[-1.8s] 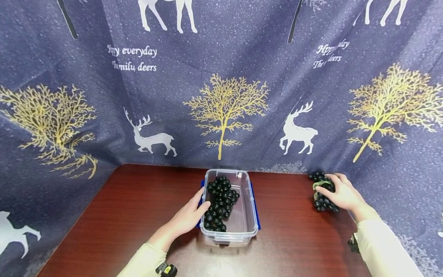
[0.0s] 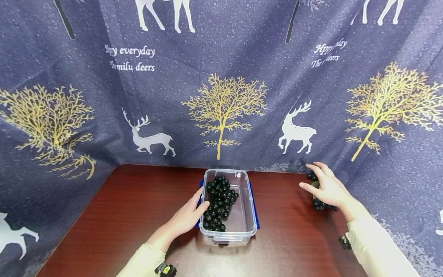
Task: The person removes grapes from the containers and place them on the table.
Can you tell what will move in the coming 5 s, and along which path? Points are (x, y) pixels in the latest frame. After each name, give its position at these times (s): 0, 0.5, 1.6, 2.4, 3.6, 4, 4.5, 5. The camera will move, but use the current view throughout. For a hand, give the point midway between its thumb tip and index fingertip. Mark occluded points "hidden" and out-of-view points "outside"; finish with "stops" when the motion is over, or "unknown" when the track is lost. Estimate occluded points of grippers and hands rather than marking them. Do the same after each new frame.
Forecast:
right hand: (304, 175) (293, 176) (275, 183) (266, 185) (251, 188) (245, 190) (237, 193) (231, 195)

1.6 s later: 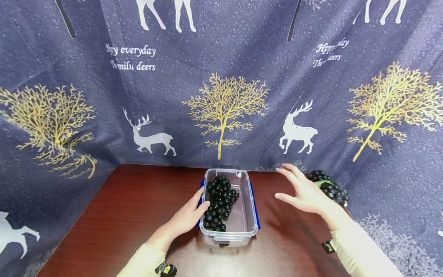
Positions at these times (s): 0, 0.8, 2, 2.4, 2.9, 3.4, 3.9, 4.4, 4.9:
right hand: (276, 183) (267, 185) (251, 188) (246, 190) (238, 193) (232, 195) (227, 196) (224, 195) (221, 197)

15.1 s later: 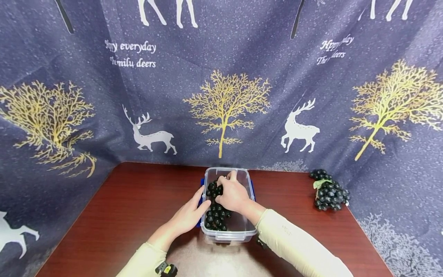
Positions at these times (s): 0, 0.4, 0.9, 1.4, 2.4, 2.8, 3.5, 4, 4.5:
right hand: (217, 193) (217, 193) (217, 192) (217, 191) (218, 189) (219, 188) (221, 184) (223, 182) (224, 180)

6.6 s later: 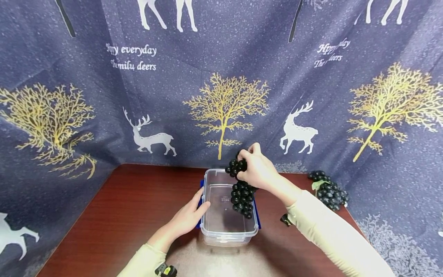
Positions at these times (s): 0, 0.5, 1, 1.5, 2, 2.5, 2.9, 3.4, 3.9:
long black grape bunch: (242, 185) (251, 180) (259, 178) (263, 178) (267, 177) (271, 175) (277, 177) (283, 183) (289, 185)
right hand: (240, 168) (250, 163) (259, 160) (264, 160) (268, 159) (273, 159) (277, 162) (282, 166) (288, 169)

